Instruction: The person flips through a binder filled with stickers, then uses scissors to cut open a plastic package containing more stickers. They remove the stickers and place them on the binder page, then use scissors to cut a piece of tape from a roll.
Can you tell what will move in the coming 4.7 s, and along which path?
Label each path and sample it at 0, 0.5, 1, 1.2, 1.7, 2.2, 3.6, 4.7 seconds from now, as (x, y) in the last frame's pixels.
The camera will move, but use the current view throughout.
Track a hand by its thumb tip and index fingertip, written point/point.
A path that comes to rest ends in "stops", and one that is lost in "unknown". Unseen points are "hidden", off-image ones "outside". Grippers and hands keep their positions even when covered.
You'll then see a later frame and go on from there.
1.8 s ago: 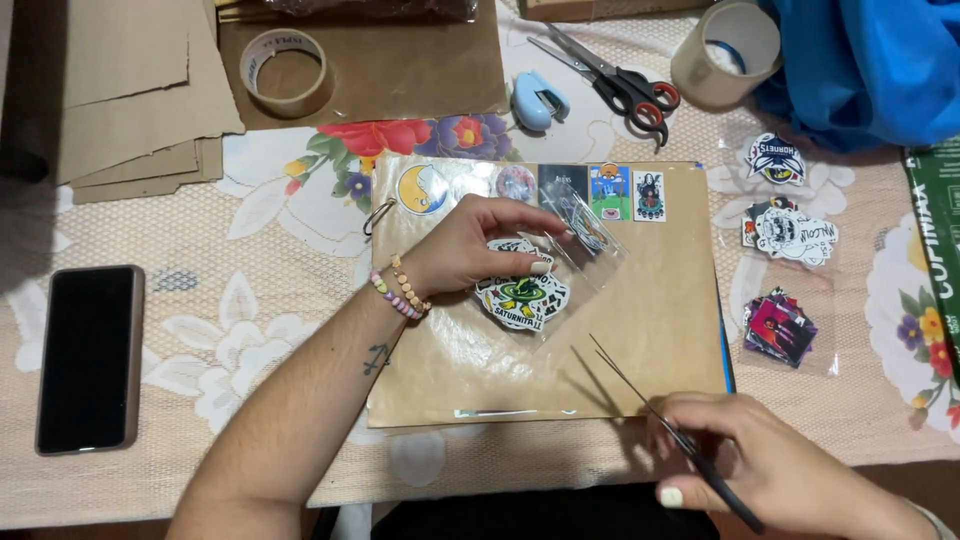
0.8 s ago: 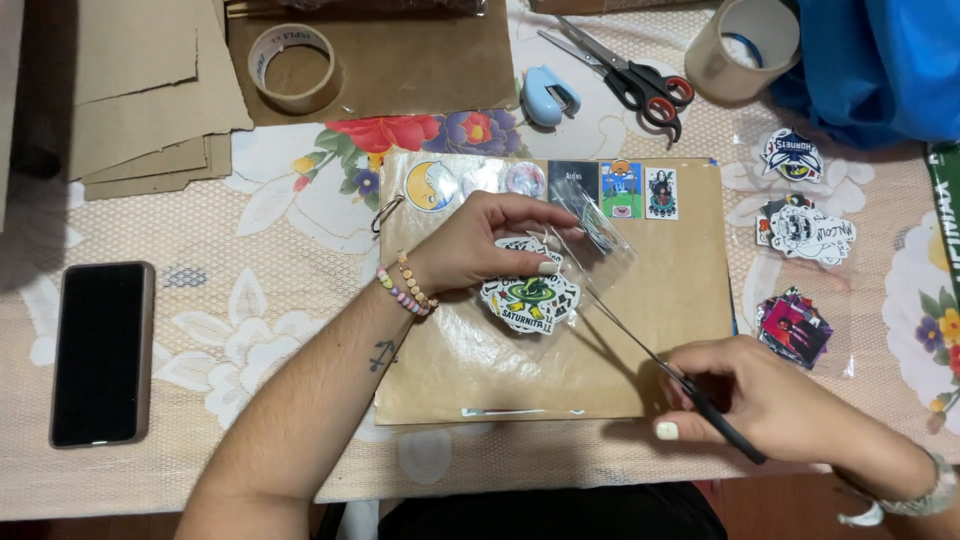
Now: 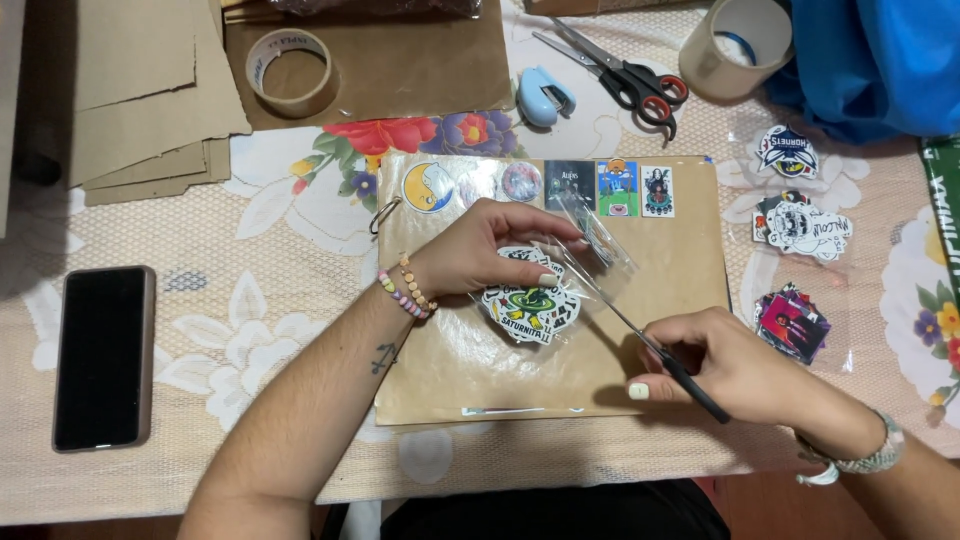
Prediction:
black-handled scissors: (645, 339) (643, 339) (626, 328) (628, 328) (621, 323) (620, 315) (601, 306) (660, 249)
stack of green and white cow stickers: (531, 300) (532, 302) (533, 305) (533, 304) (542, 294) (541, 304) (551, 312) (547, 315)
clear plastic sticker sleeve: (537, 300) (538, 302) (539, 305) (539, 304) (547, 296) (545, 306) (554, 312) (551, 315)
clear packet of orange and blue stickers: (595, 245) (597, 243) (603, 247) (603, 247) (608, 250) (607, 251) (591, 264) (593, 267)
left hand: (550, 281)/(576, 237) (552, 284)/(579, 241) (555, 288)/(581, 246) (554, 287)/(580, 244) (555, 282)/(578, 231) (553, 282)/(575, 235) (561, 295)/(578, 268) (552, 293)/(571, 269)
right hand: (626, 393)/(671, 385) (625, 391)/(665, 384) (613, 383)/(646, 375) (614, 380)/(655, 372) (604, 386)/(630, 375) (599, 372)/(622, 362) (585, 367)/(604, 353) (683, 293)/(667, 241)

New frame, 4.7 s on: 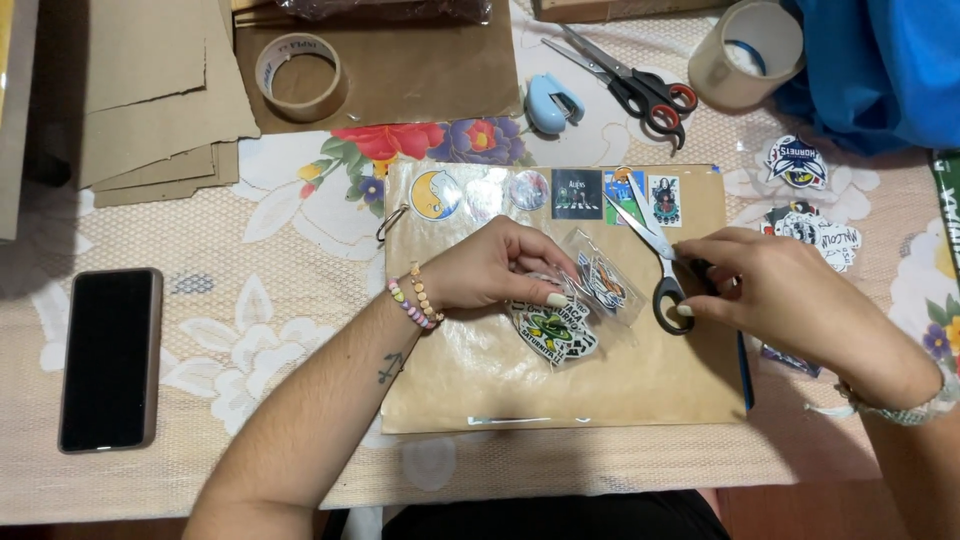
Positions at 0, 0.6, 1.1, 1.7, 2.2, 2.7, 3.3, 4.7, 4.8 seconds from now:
black-handled scissors: (667, 260) (832, 261) stops
stack of green and white cow stickers: (554, 326) (550, 327) (550, 330) (548, 325) (550, 324) (557, 321) (553, 309) (584, 276) (582, 274)
clear plastic sticker sleeve: (558, 326) (555, 327) (555, 329) (550, 325) (553, 323) (560, 321) (556, 310) (584, 276) (582, 274)
clear packet of orange and blue stickers: (602, 280) (598, 280) (596, 281) (588, 284) (590, 274) (615, 300) (862, 239) stops
left hand: (559, 304)/(578, 280) (558, 303)/(579, 280) (562, 309)/(580, 280) (557, 300)/(576, 274) (560, 296)/(579, 278) (554, 293)/(577, 264) (557, 275)/(570, 259) (567, 299)/(585, 237) (563, 298)/(582, 241)
right hand: (690, 306)/(675, 253) (615, 115)/(642, 72) (641, 131)/(663, 95) outside (551, 34)/outside (596, 332)/(600, 271) unknown

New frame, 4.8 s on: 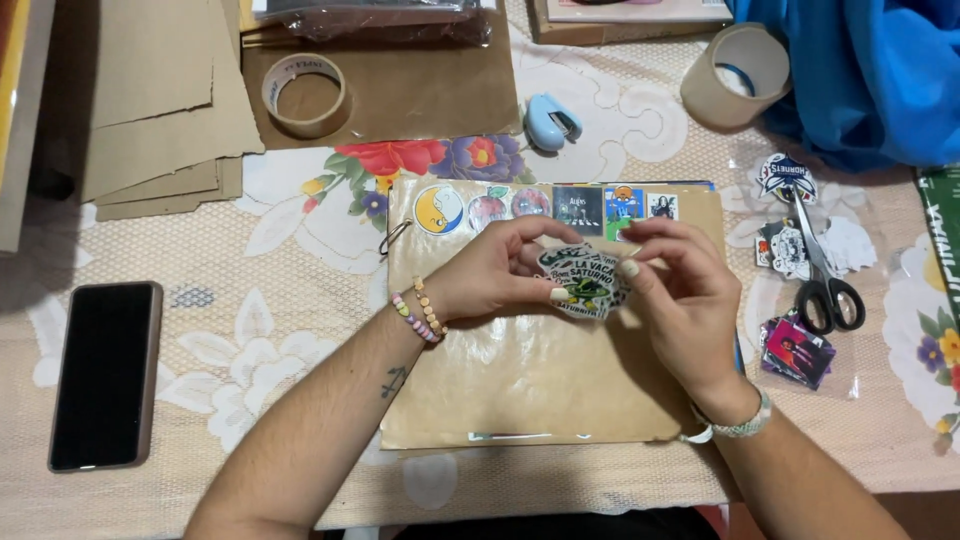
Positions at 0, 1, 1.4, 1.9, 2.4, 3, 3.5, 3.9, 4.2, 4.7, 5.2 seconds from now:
stack of green and white cow stickers: (582, 280) (583, 280) (575, 273) (582, 283) (577, 278) (584, 286) (592, 274) (590, 286) (638, 251) (613, 285) (721, 98)
clear plastic sticker sleeve: (582, 280) (583, 280) (578, 274) (582, 285) (577, 280) (581, 291) (585, 281) (582, 289) (559, 270) (578, 233) (543, 205)
left hand: (564, 304)/(581, 249) (563, 289)/(576, 259) (564, 281)/(574, 246) (567, 292)/(576, 252) (564, 283)/(561, 262) (571, 288)/(571, 265) (567, 279)/(568, 251) (571, 280)/(571, 245) (559, 252)/(547, 201) (554, 242)/(561, 215) (511, 200)/(520, 170)
right hand: (624, 260)/(634, 258) (628, 290)/(619, 286) (630, 291)/(626, 270) (601, 295)/(629, 268) (612, 287)/(634, 262) (592, 301)/(593, 275) (594, 285)/(616, 250) (588, 307)/(591, 287) (626, 261)/(621, 255) (617, 296)/(599, 281) (713, 116)/(725, 118)

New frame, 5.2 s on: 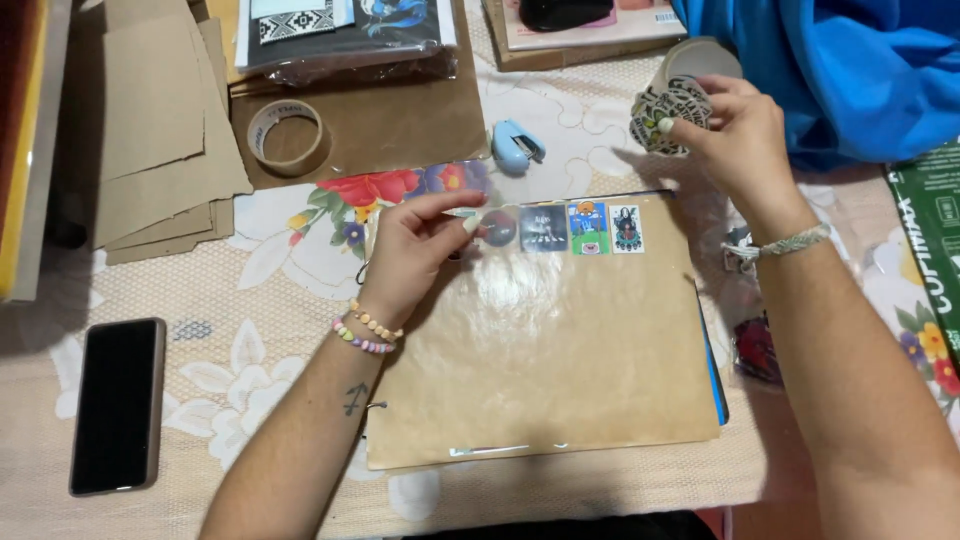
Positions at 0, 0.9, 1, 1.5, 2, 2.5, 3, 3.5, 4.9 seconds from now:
stack of green and white cow stickers: (669, 116) (622, 186) (600, 223) (654, 173) (683, 203) (619, 251) (547, 306) (538, 308) (520, 358)
thin tape roll with printed core: (288, 137) (287, 131) (286, 130) (420, 109) (555, 88) stops
wide clear packing tape roll: (699, 69) (699, 69) (699, 69) (699, 69) (699, 69) (699, 69) (699, 69) (699, 69) (573, 245)
left hand: (471, 225)/(478, 197) (313, 146)/(297, 130) (319, 167)/(299, 152) (425, 153)/(416, 150) (582, 143)/(562, 104) (600, 153)/(585, 134) (525, 322)/(530, 302) (526, 320)/(530, 301) (494, 235)/(515, 132)
right hand: (663, 133)/(675, 133) (618, 208)/(605, 185) (609, 227)/(595, 205) (644, 190)/(644, 190) (672, 218)/(669, 208) (602, 268)/(602, 254) (549, 321)/(543, 293) (543, 317)/(534, 274) (590, 336)/(635, 229)

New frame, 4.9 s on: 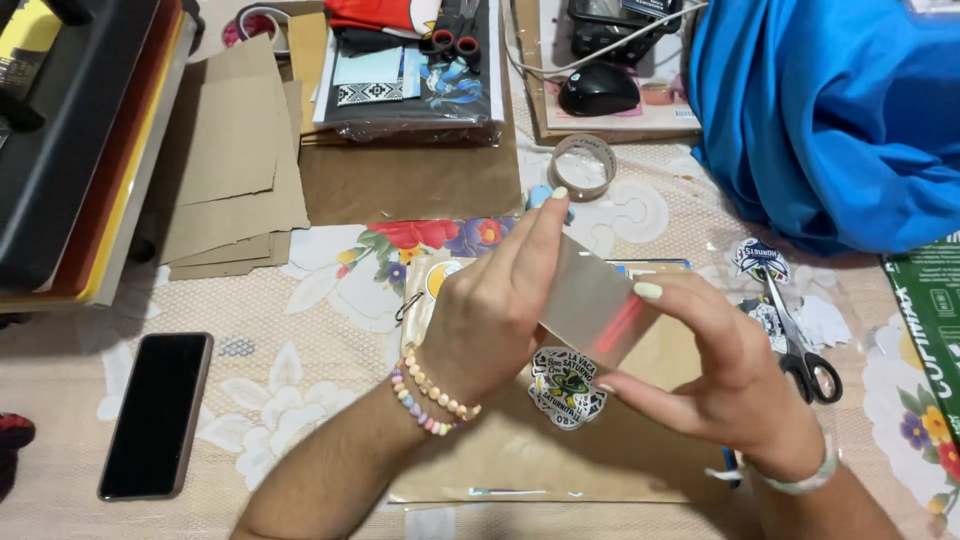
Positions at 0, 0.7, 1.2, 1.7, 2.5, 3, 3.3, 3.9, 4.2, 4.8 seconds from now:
wide clear packing tape roll: (593, 300) (607, 325) (599, 316) (592, 324) (589, 324) stops
left hand: (531, 286)/(560, 202) (577, 290)/(600, 257) (546, 297)/(579, 248) (554, 293)/(575, 266) (553, 310)/(576, 289) (553, 313)/(574, 290) (549, 310)/(574, 288) (524, 302)/(574, 281) (527, 301)/(572, 280) (533, 303)/(572, 281)
right hand: (611, 382)/(656, 290) (597, 415)/(692, 372) (583, 367)/(656, 314) (562, 378)/(641, 312) (564, 413)/(636, 325) (572, 412)/(649, 316) (570, 410)/(651, 317) (570, 403)/(649, 319) (567, 402)/(644, 312) (567, 400)/(639, 313)

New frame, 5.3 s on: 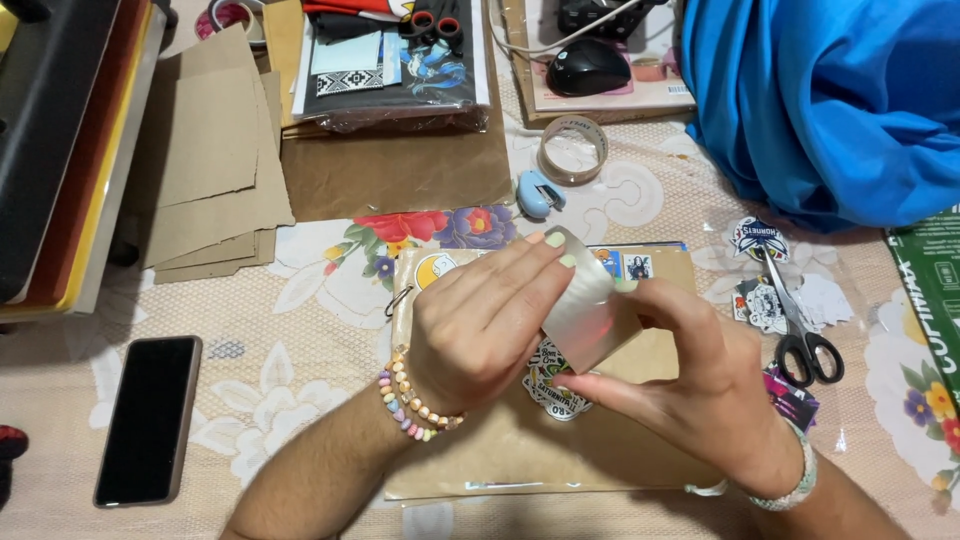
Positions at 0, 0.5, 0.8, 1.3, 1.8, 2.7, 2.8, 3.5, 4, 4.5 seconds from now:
wide clear packing tape roll: (583, 306) (584, 306) (586, 306) (590, 310) (599, 303) (656, 299) (655, 298) (654, 291) (648, 278) (689, 290)
left hand: (526, 292)/(568, 269) (525, 291)/(568, 270) (528, 293)/(568, 270) (534, 294)/(573, 274) (520, 292)/(550, 258) (590, 314)/(593, 304) (583, 306)/(592, 302) (592, 324)/(600, 297) (557, 334)/(578, 322) (597, 335)/(584, 309)
right hand: (566, 389)/(637, 297) (568, 389)/(634, 308) (570, 389)/(642, 309) (570, 394)/(638, 320) (596, 386)/(622, 300) (598, 371)/(623, 341) (596, 374)/(623, 345) (595, 375)/(637, 340) (589, 365)/(649, 342) (617, 358)/(673, 349)

